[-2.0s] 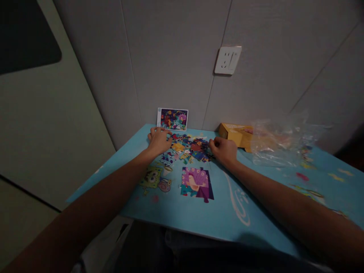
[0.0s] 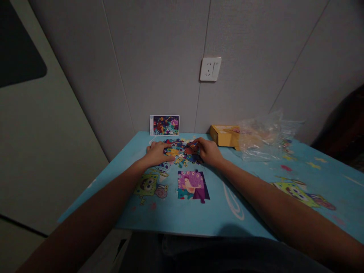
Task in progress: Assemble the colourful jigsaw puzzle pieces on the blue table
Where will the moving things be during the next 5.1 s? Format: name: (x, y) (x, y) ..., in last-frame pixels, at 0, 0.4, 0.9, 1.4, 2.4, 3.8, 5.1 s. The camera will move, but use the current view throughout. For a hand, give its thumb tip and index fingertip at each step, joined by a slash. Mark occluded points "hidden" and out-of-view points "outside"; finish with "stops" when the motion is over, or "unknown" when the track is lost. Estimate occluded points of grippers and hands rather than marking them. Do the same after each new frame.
dark blue multicoloured puzzle piece: hidden hidden hidden (171, 147) (172, 144) (181, 148) hidden
left hand: (174, 157)/(171, 146) (171, 154)/(171, 146) (176, 154)/(177, 143) (173, 152)/(174, 141) (178, 150)/(179, 137) (180, 146)/(175, 148) (182, 146)/(180, 149)
right hand: (201, 148)/(192, 144) (197, 148)/(192, 146) (196, 149)/(191, 147) (196, 149)/(192, 147) (189, 145)/(191, 152) (185, 150)/(193, 158) (184, 150)/(194, 159)

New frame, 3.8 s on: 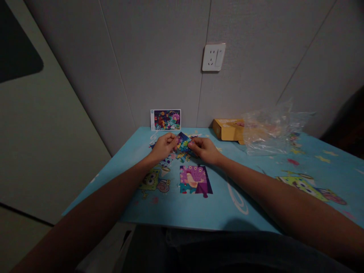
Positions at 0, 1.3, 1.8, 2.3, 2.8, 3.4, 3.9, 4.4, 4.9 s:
teal and pink puzzle piece: hidden (187, 143) (184, 147) (184, 146) (185, 146) (183, 149) stops
left hand: (181, 140)/(176, 143) (184, 140)/(181, 143) (184, 141)/(180, 145) (184, 142)/(181, 143) (185, 143)/(180, 145) (183, 141)/(178, 155) (183, 143)/(177, 154) stops
right hand: (187, 144)/(195, 152) (186, 144)/(197, 153) (187, 148)/(194, 159) (187, 147)/(194, 158) (184, 150)/(193, 161) (184, 153)/(192, 163) (181, 157)/(188, 156) (182, 159)/(182, 139) (182, 159)/(183, 146)

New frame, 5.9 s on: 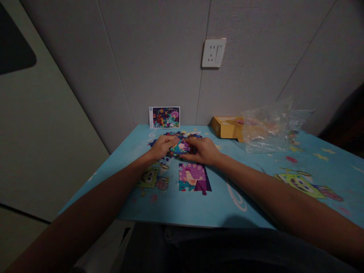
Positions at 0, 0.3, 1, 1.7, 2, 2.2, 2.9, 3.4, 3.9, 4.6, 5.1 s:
teal and pink puzzle piece: (181, 146) (182, 146) (182, 147) (182, 148) (182, 148) (182, 148) (177, 140) (175, 139) (175, 139) (171, 137) hidden
reddish-brown puzzle piece: hidden hidden hidden hidden hidden hidden (188, 143) (188, 144) (188, 144) (185, 143) (180, 143)
left hand: (181, 139)/(174, 150) (175, 146)/(172, 150) (175, 148)/(173, 151) (176, 147)/(171, 150) (176, 147)/(170, 151) (176, 147)/(170, 151) (171, 138)/(166, 144) (169, 136)/(164, 144) (170, 138)/(166, 145) (165, 137)/(163, 144) (176, 140)/(174, 146)
right hand: (181, 157)/(182, 144) (181, 157)/(183, 144) (181, 157)/(184, 148) (181, 158)/(184, 149) (180, 158)/(184, 150) (180, 159)/(185, 150) (190, 140)/(190, 137) (187, 149)/(188, 145) (186, 149)/(190, 142) (187, 146)/(187, 138) (185, 148)/(180, 139)

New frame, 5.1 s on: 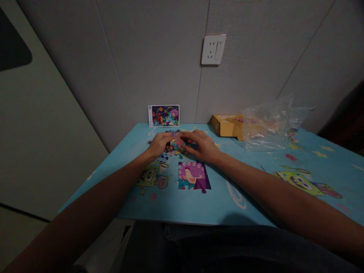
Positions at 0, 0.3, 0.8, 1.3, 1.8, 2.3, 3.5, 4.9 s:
reddish-brown puzzle piece: (179, 141) (178, 141) (178, 143) (171, 133) (171, 134) (173, 136) (172, 136) hidden
left hand: (175, 138)/(174, 144) (176, 140)/(173, 145) (180, 140)/(177, 147) (169, 132)/(167, 139) (169, 134)/(166, 139) (170, 135)/(168, 141) (170, 135)/(170, 138) (177, 136)/(177, 138)
right hand: (184, 147)/(180, 137) (182, 149)/(179, 135) (182, 152)/(178, 134) (184, 151)/(187, 135) (185, 158)/(180, 141) (188, 153)/(180, 142) (185, 154)/(179, 143) (184, 149)/(181, 136)

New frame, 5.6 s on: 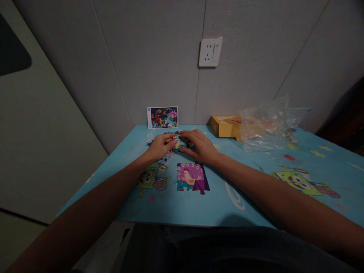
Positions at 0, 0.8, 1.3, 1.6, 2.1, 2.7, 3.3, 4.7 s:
yellow and teal puzzle piece: (179, 142) (180, 143) (161, 132) (161, 133) (164, 135) stops
left hand: (180, 142)/(181, 139) (179, 145)/(179, 137) (161, 135)/(163, 130) (163, 135)/(164, 132) (169, 138)/(168, 134) stops
right hand: (180, 151)/(178, 137) (180, 153)/(178, 136) (197, 135)/(198, 127) (189, 143)/(193, 140) (189, 144)/(191, 145) (185, 150)/(184, 140) (185, 152)/(182, 142) (184, 150)/(182, 136)

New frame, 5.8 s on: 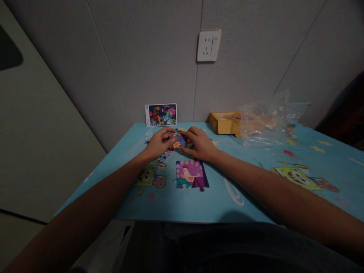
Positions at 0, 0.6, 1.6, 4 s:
right hand: (180, 147)/(178, 134) (179, 148)/(182, 137) (190, 141)/(194, 136) (191, 135)/(192, 131)

